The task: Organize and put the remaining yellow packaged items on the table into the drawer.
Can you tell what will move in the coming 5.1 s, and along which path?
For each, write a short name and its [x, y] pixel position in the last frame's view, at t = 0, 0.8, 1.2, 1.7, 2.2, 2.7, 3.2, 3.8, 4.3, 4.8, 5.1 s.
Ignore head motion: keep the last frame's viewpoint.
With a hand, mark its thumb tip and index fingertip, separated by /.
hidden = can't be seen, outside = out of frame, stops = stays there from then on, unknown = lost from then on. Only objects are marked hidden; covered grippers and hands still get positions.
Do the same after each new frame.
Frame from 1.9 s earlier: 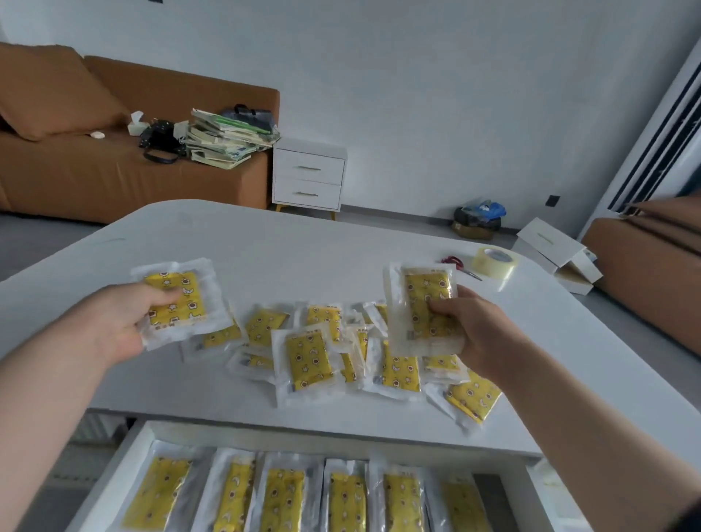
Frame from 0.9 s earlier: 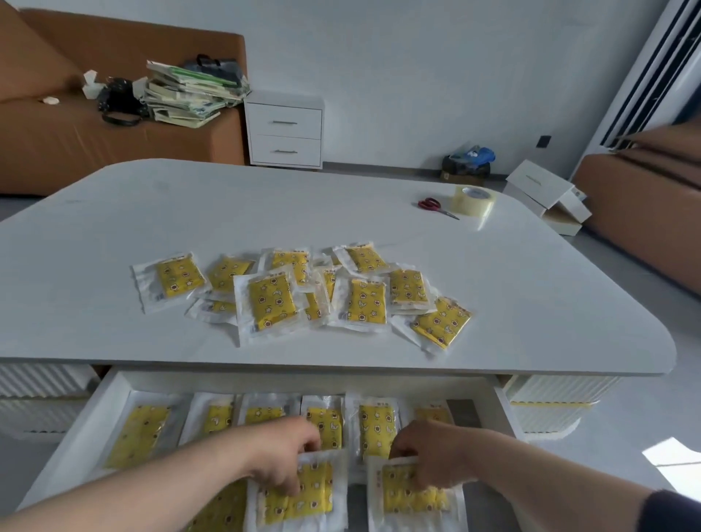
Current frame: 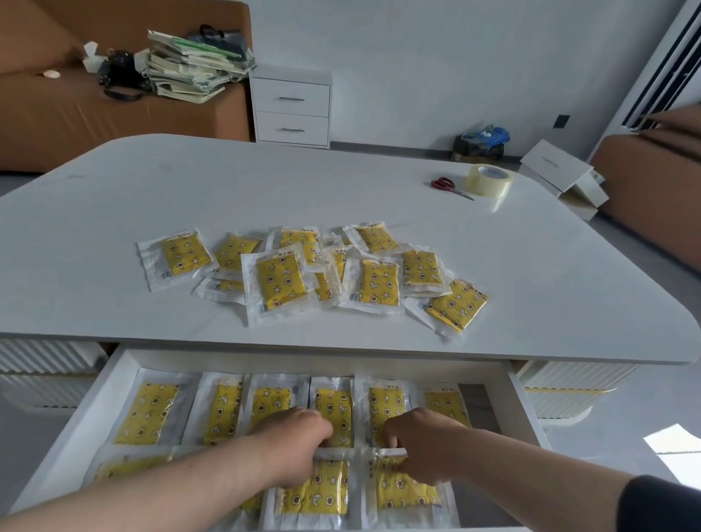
bunch of yellow packets: [280, 281] [280, 281] [280, 281] [280, 281] [280, 281] [280, 281] [280, 281] [280, 281] [270, 285] [262, 286] [265, 288]
bunch of yellow packets: [379, 282] [379, 282] [379, 282] [379, 282] [379, 282] [379, 282] [379, 282] [379, 282] [373, 283] [390, 269] [420, 274]
left hand: [312, 457]/[327, 445] [319, 463]/[321, 446] [316, 466]/[318, 452] [315, 472]/[325, 449] [316, 493]/[325, 454] [333, 474]/[326, 441] [277, 321]/[269, 338] [278, 283]/[240, 281] [247, 288]/[240, 292] [266, 282]/[252, 285] [265, 283]/[253, 285]
right hand: [409, 459]/[387, 441] [394, 473]/[385, 460] [394, 470]/[383, 459] [403, 468]/[392, 466] [399, 487]/[389, 467] [387, 466]/[380, 456] [380, 340]/[377, 332] [377, 299]/[371, 279] [374, 275]/[397, 282] [397, 265]/[400, 265] [425, 265]/[437, 272]

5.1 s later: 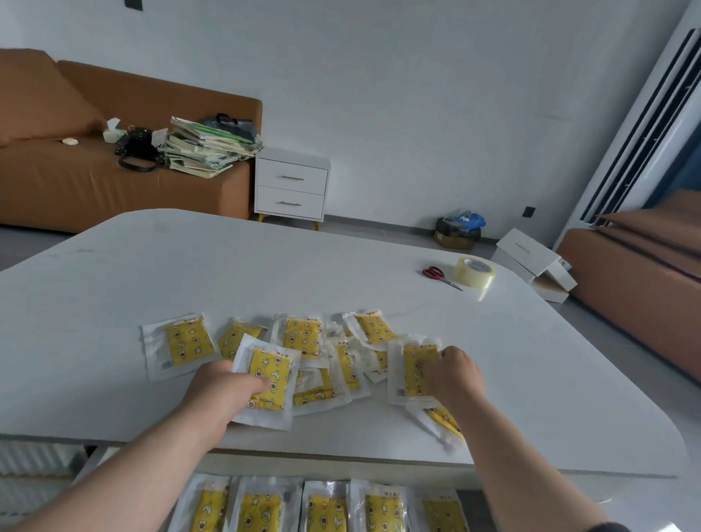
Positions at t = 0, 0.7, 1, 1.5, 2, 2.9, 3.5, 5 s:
bunch of yellow packets: [267, 381] [188, 333] [144, 345] [184, 332] [216, 331] [229, 329] [202, 314] outside
bunch of yellow packets: [418, 370] [425, 356] [421, 348] [390, 350] [390, 350] [396, 350] [378, 364] outside
left hand: [271, 380]/[258, 380] [194, 341]/[185, 338] [152, 350]/[135, 348] [183, 336]/[172, 333] [217, 336]/[185, 331] [245, 333]/[228, 325] [212, 309]/[210, 306] outside
right hand: [425, 363]/[436, 371] [426, 346]/[436, 330] [419, 340]/[422, 330] [386, 343]/[388, 332] [387, 343]/[389, 332] [394, 344]/[396, 331] [377, 357]/[376, 353] [228, 530]/[236, 519]

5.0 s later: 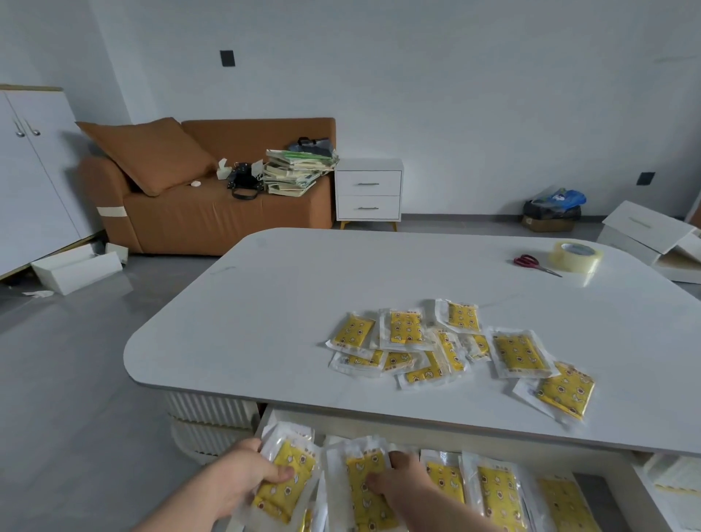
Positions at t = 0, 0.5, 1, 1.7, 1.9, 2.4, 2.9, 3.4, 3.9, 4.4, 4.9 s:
bunch of yellow packets: [285, 478] [288, 466] [297, 468] [294, 472] [293, 474] [293, 465] [295, 466] [297, 465] stops
bunch of yellow packets: [369, 488] [362, 481] [351, 478] [345, 484] [347, 483] [346, 478] [346, 478] [346, 478] [346, 463] stops
left hand: [296, 486]/[287, 466] [297, 455]/[281, 452] [292, 445]/[279, 433] [291, 446]/[302, 422] [287, 502]/[295, 462] [290, 492]/[304, 438] [296, 477]/[302, 447] [295, 466]/[290, 462] [333, 424]/[338, 414] [353, 352]/[351, 355] [367, 329]/[342, 329]
right hand: [369, 473]/[372, 468] [360, 467]/[363, 464] [364, 461]/[359, 456] [349, 461]/[356, 441] [340, 498]/[341, 464] [342, 488]/[339, 455] [340, 476]/[340, 454] [339, 463]/[331, 457] [395, 416]/[385, 408] [459, 362]/[451, 356] [410, 335]/[400, 323]

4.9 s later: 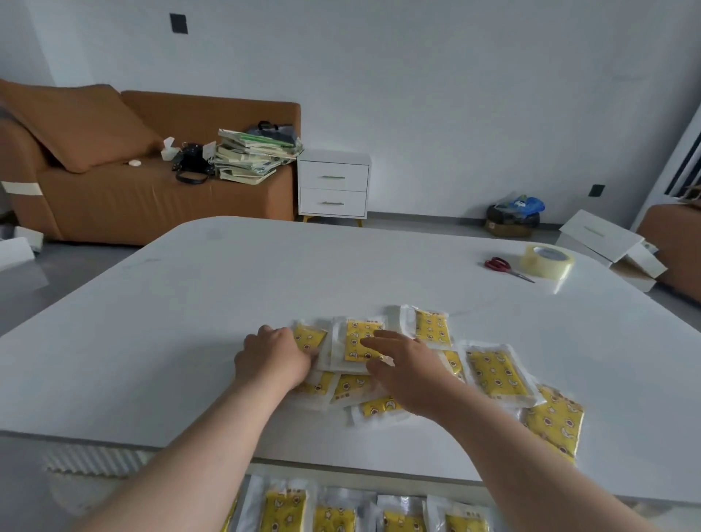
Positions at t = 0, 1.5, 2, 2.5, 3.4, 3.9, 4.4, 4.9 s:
bunch of yellow packets: [309, 339] [287, 354] [289, 353] [304, 368] [298, 346] [267, 393] [296, 500] outside
bunch of yellow packets: [361, 340] [352, 343] [341, 326] [412, 338] [429, 344] [445, 383] outside outside
left hand: [315, 343]/[285, 342] [289, 360]/[281, 356] [291, 359]/[283, 353] [299, 366]/[289, 363] [315, 352]/[313, 346] [278, 402]/[282, 390] outside/[310, 501] outside
right hand: [369, 354]/[356, 338] [349, 339]/[378, 333] [337, 327]/[358, 310] [400, 344]/[405, 337] [437, 351]/[425, 328] [453, 387]/[443, 368] outside/[504, 508] outside

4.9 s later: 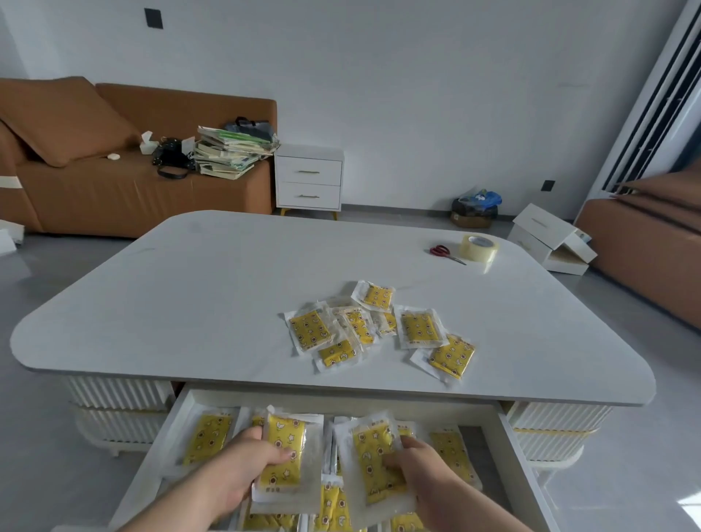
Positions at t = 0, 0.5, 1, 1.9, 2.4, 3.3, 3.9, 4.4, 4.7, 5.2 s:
bunch of yellow packets: [285, 453] [304, 440] [307, 439] [300, 441] stops
bunch of yellow packets: [378, 461] [355, 438] [355, 443] [357, 450] [357, 451] [357, 449] stops
left hand: [301, 463]/[279, 437] [305, 443]/[300, 430] [306, 439]/[301, 428] [297, 447]/[300, 406] [293, 469]/[310, 416] [297, 446]/[303, 414] [296, 444]/[304, 415] [299, 447]/[308, 420] [270, 411]/[275, 395] [278, 391]/[283, 384]
right hand: [387, 470]/[376, 456] [371, 435]/[363, 432] [379, 442]/[366, 436] [366, 459]/[360, 430] [360, 480]/[350, 433] [357, 443]/[351, 422] [356, 444]/[348, 422] [351, 445]/[349, 422] [353, 432]/[350, 416] [383, 378]/[377, 366]

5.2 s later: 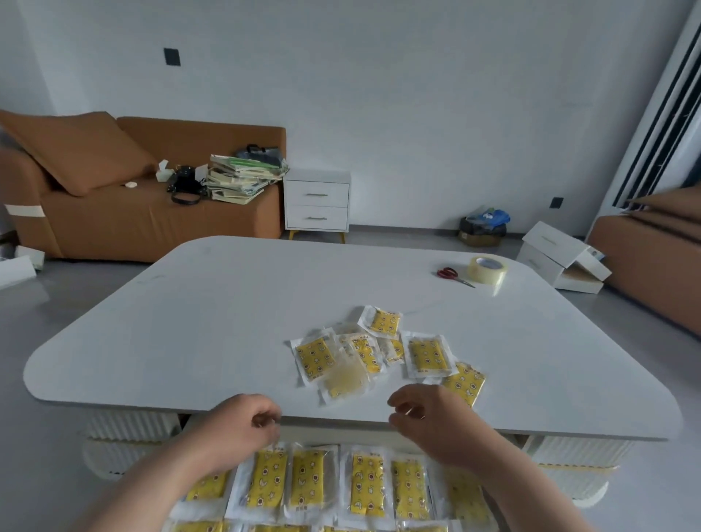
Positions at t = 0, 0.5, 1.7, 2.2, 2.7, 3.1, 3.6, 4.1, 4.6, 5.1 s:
bunch of yellow packets: [314, 358] [314, 358] [334, 368] [343, 370] [342, 372] [346, 376] [349, 373] [326, 360] [306, 361] [292, 354]
yellow packet in clear wrapper: [463, 384] [463, 384] [463, 384] [472, 388] [478, 387] [486, 382] [493, 371] [491, 363] [439, 348] [436, 350]
left hand: [282, 426]/[287, 417] [308, 364]/[292, 382] [338, 372]/[336, 370] [357, 370]/[328, 372] [359, 384]/[332, 373] [363, 383]/[322, 365] [367, 388]/[331, 368] [337, 371]/[333, 361] [322, 367]/[318, 355] [306, 360]/[303, 348]
right hand: [390, 412]/[384, 398] [414, 379]/[409, 369] [476, 382]/[471, 380] [481, 389]/[495, 395] [483, 397]/[489, 392] [498, 393]/[503, 382] [502, 387]/[506, 374] [502, 376]/[498, 363] [446, 356]/[442, 356] [431, 350]/[447, 360]

